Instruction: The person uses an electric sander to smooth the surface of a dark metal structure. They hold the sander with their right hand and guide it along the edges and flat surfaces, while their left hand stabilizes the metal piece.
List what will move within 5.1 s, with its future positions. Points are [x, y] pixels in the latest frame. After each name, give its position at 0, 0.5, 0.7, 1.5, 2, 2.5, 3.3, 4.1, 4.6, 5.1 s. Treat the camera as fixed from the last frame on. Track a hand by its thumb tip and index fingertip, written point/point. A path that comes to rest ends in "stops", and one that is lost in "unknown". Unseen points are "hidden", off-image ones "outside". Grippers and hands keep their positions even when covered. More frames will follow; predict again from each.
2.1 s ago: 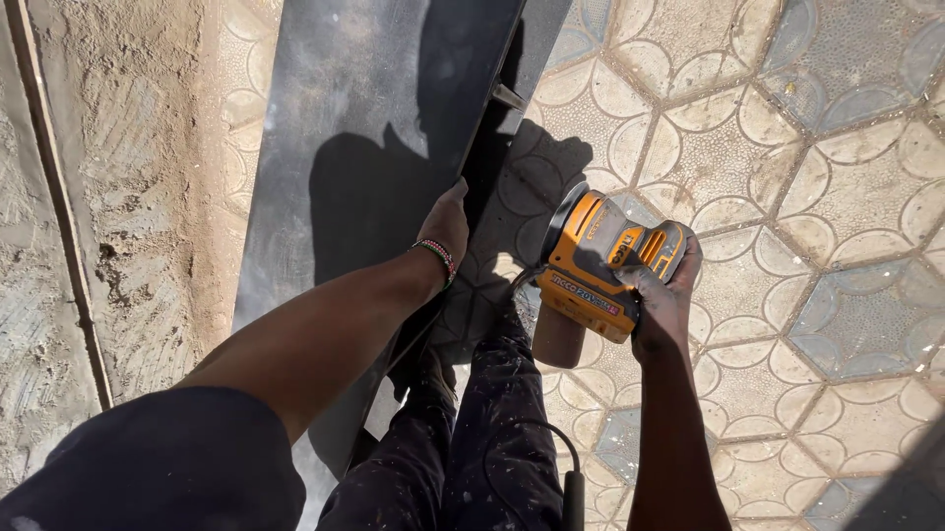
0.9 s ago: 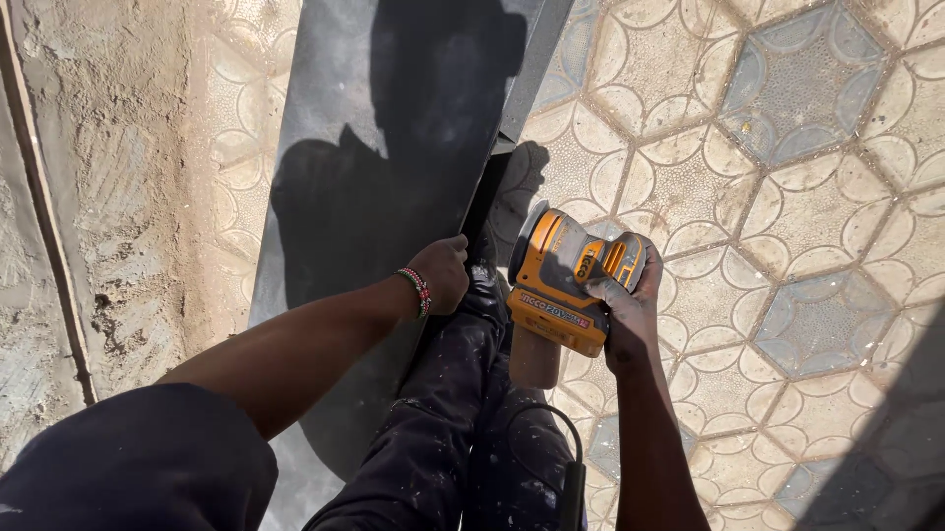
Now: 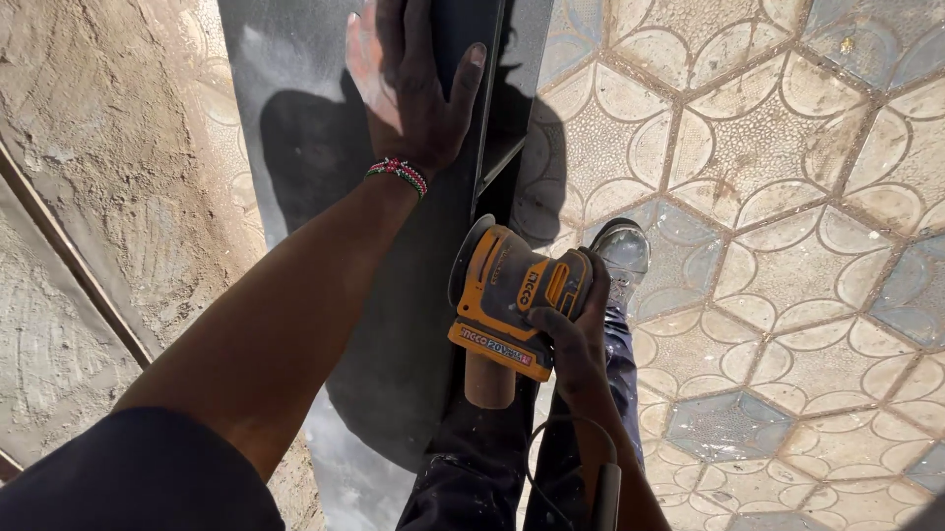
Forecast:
orange cordless orbital sander: [514, 298] [541, 208] [549, 192] [530, 219] [514, 305] [516, 282] [543, 197] [510, 305] [522, 260] [540, 204]
left hand: [480, 50]/outside [468, 39]/outside [467, 39]/outside [469, 56]/outside [467, 55]/outside [469, 54]/outside [471, 47]/outside [468, 49]/outside [463, 48]/outside [453, 38]/outside
right hand: [539, 320]/[576, 255] [569, 227]/[622, 168] [572, 211]/[627, 150] [552, 229]/[613, 165] [536, 319]/[567, 251] [540, 303]/[576, 231] [569, 211]/[624, 151] [535, 324]/[568, 251] [547, 283]/[586, 208] [569, 227]/[609, 145]

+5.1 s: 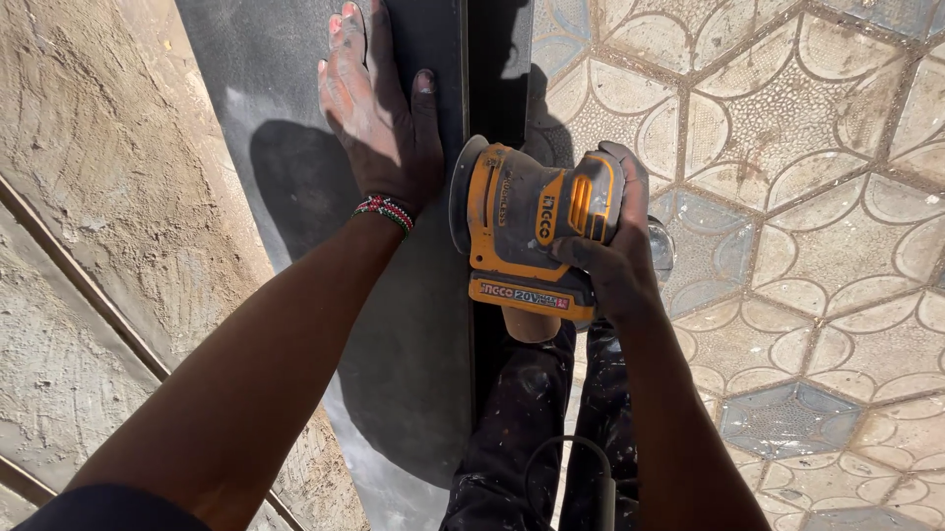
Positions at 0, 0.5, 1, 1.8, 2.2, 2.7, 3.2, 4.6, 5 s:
orange cordless orbital sander: [533, 226] [527, 317] [527, 316] [524, 309] [558, 200] [554, 222] [567, 178] stops
left hand: [420, 73]/[370, 7] [418, 65]/[376, 10] [482, 169]/[455, 167] [526, 102]/[522, 94] [545, 79]/[528, 75] [569, 95]/[531, 75] [532, 94]/[509, 89] [525, 134]/[534, 148] [526, 133]/[555, 135]
right hand: [563, 248]/[600, 153] [552, 338]/[586, 250] [550, 347]/[591, 257] [549, 338]/[591, 247] [571, 203]/[612, 161] [576, 233]/[606, 171] [584, 182]/[606, 145] [587, 182]/[598, 151] [586, 181]/[596, 154]

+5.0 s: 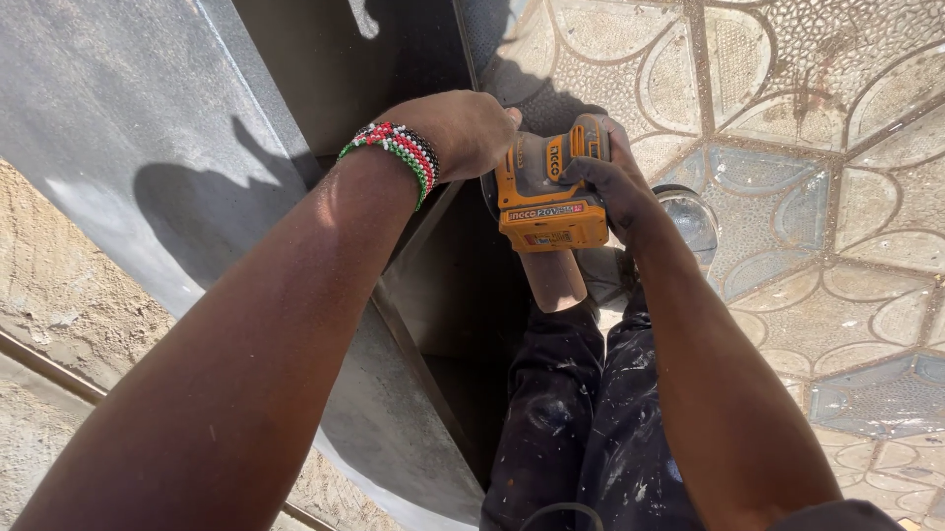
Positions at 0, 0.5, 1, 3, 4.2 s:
orange cordless orbital sander: [551, 181] [530, 230] [511, 257] [463, 355] [364, 74]
left hand: [469, 136]/[516, 123] [441, 138]/[509, 92] [496, 96]/[492, 99] outside outside
right hand: [568, 176]/[579, 133] [560, 239]/[569, 153] [537, 266]/[554, 181] [500, 394]/[536, 253] [370, 78]/outside

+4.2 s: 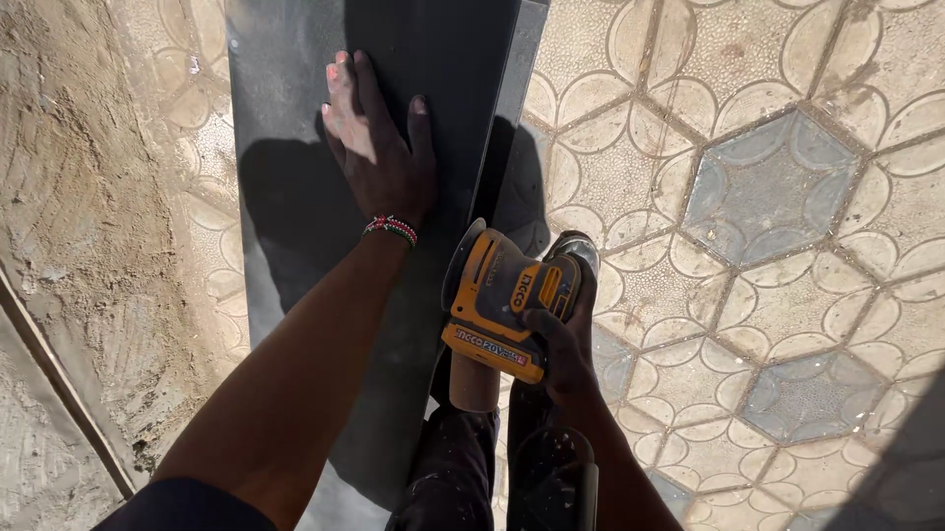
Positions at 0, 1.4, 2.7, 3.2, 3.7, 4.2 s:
orange cordless orbital sander: [506, 301] [540, 224] [534, 226] [626, 149] [608, 267] [650, 257]
left hand: [422, 96]/[359, 53] [430, 109]/[365, 65] [347, 81]/[390, 132] [510, 279]/[498, 278] [460, 318]/[449, 315] [435, 302]/[429, 308]
right hand: [520, 315]/[568, 256] [566, 242]/[613, 178] [553, 232]/[607, 180] [648, 143]/[720, 72] [627, 265]/[674, 206] [674, 256]/[723, 194]

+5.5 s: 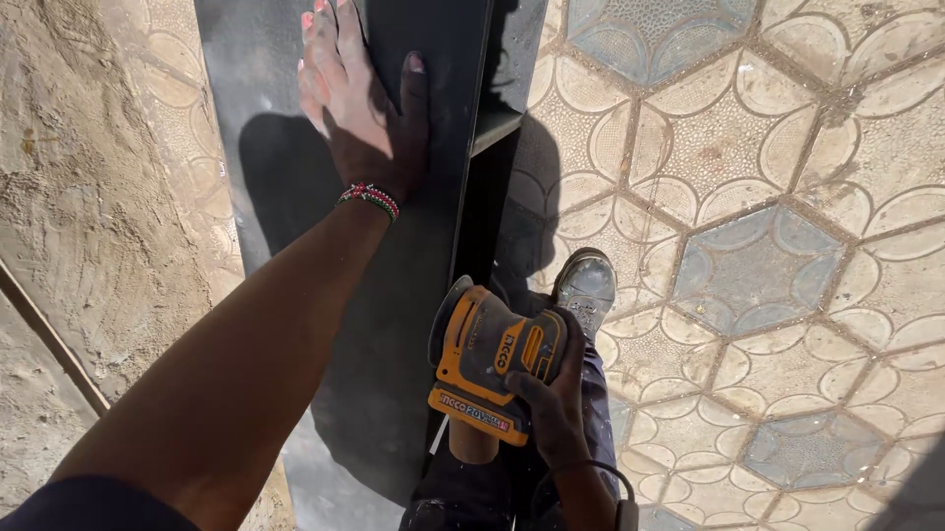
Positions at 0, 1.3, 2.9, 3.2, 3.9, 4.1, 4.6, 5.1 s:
orange cordless orbital sander: [493, 360] [499, 336] [513, 303] [488, 398] [536, 272] [534, 276] [542, 234] [541, 257]
left hand: [412, 53]/[342, 1] [395, 49]/outside [415, 61]/[358, 25] [370, 111]/[362, 109] [530, 214]/[537, 181] [508, 274]/[504, 252] [520, 288]/[499, 282] [522, 241]/[504, 229]
right hand: [513, 379]/[553, 311] [517, 368]/[555, 286] [538, 321]/[578, 254] [509, 411]/[533, 352] [551, 271]/[571, 249] [541, 271]/[561, 256] [553, 229]/[576, 211] [546, 248]/[572, 227]

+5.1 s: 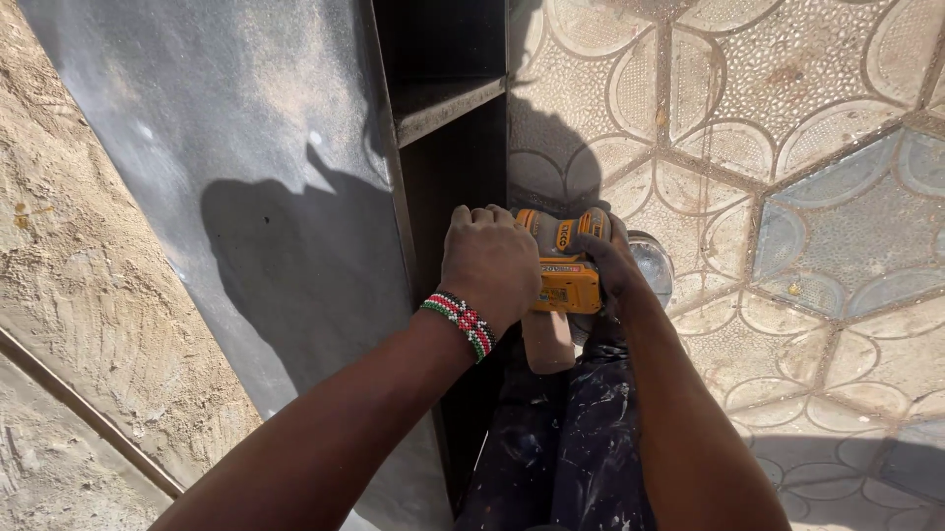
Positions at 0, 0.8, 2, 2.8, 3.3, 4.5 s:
orange cordless orbital sander: [561, 257] [557, 185] [560, 134] [557, 105] [550, 99] [503, 189]
left hand: [525, 244]/[502, 233] [519, 90]/[525, 76] [462, 118]/[458, 139] outside outside outside
right hand: [563, 245]/[597, 212] [574, 177]/[602, 138] [576, 128]/[611, 76] [588, 110]/[622, 25] [573, 111]/[619, 11] [549, 192]/[609, 69]

